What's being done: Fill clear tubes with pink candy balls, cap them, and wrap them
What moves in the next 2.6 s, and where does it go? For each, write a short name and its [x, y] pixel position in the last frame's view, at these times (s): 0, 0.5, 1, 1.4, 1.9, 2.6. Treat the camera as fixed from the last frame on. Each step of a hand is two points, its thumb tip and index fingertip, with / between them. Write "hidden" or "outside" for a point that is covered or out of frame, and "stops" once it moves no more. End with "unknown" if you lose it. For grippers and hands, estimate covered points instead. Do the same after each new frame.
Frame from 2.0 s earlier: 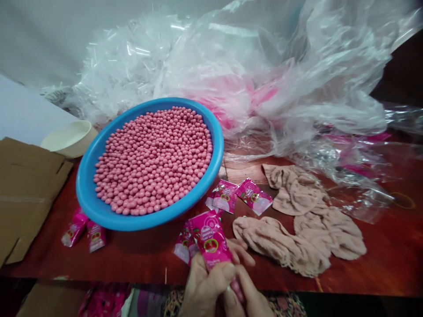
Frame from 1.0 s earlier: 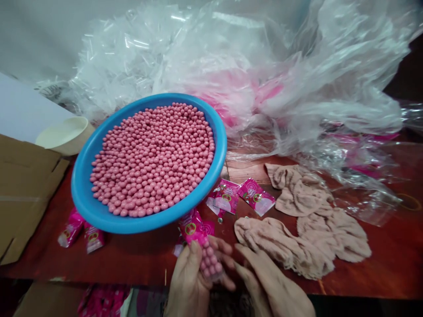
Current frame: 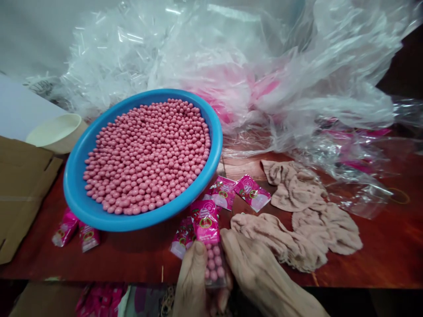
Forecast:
pink candy wrapper: [206, 222] [207, 225] [202, 221] [213, 224] [217, 225] [230, 235]
clear tube filled with pink candy: [215, 263] [214, 263] [210, 256] [221, 260] [219, 256] [216, 265]
left hand: [206, 236]/[213, 248] [213, 237]/[212, 255] [205, 232]/[209, 247] [216, 241]/[224, 248] [225, 257]/[222, 247] [227, 259]/[225, 259]
right hand: [233, 245]/[223, 257] [233, 246]/[224, 258] [227, 254]/[217, 260] [225, 230]/[221, 231] [224, 239]/[217, 236] [217, 242]/[215, 249]

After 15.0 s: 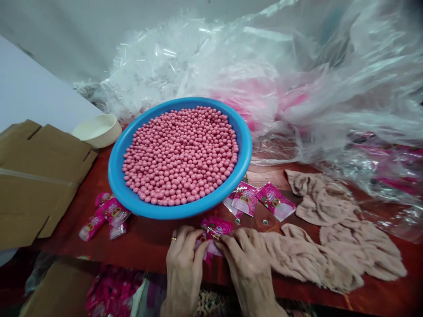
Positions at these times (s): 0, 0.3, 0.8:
pink candy wrapper: [203, 236] [203, 245] [224, 244]
left hand: [202, 238]/[205, 233] [201, 233]/[207, 234] [221, 242]/[216, 244]
right hand: [223, 240]/[219, 240] [228, 240]/[221, 240] [232, 247]/[228, 255]

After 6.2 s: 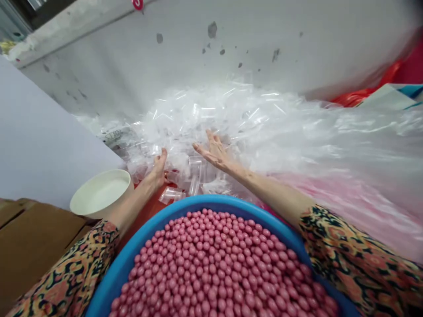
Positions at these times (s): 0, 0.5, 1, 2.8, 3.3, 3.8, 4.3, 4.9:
bunch of clear plastic tubes: [184, 158] [200, 151] [211, 168] [227, 280] stops
bunch of clear plastic tubes: hidden hidden hidden [189, 166] [192, 164] [194, 158] [223, 249] [218, 279]
right hand: [193, 146]/[207, 130] [206, 137]/[207, 137] [215, 140]/[212, 147] [196, 166]/[198, 159] [193, 161]/[194, 156] [184, 159]/[190, 143] [217, 273]/[209, 223] outside/[231, 284]

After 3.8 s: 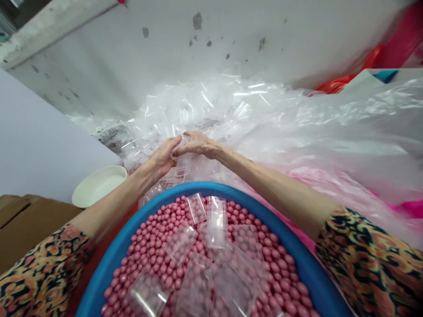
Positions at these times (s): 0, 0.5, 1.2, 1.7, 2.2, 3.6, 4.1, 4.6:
bunch of clear plastic tubes: [184, 150] [198, 218] [199, 246] [210, 251] stops
left hand: [182, 137]/[184, 139] [201, 211]/[199, 185] outside unknown
right hand: [174, 151]/[180, 136] [192, 234]/[188, 199] [224, 296]/[208, 247] unknown

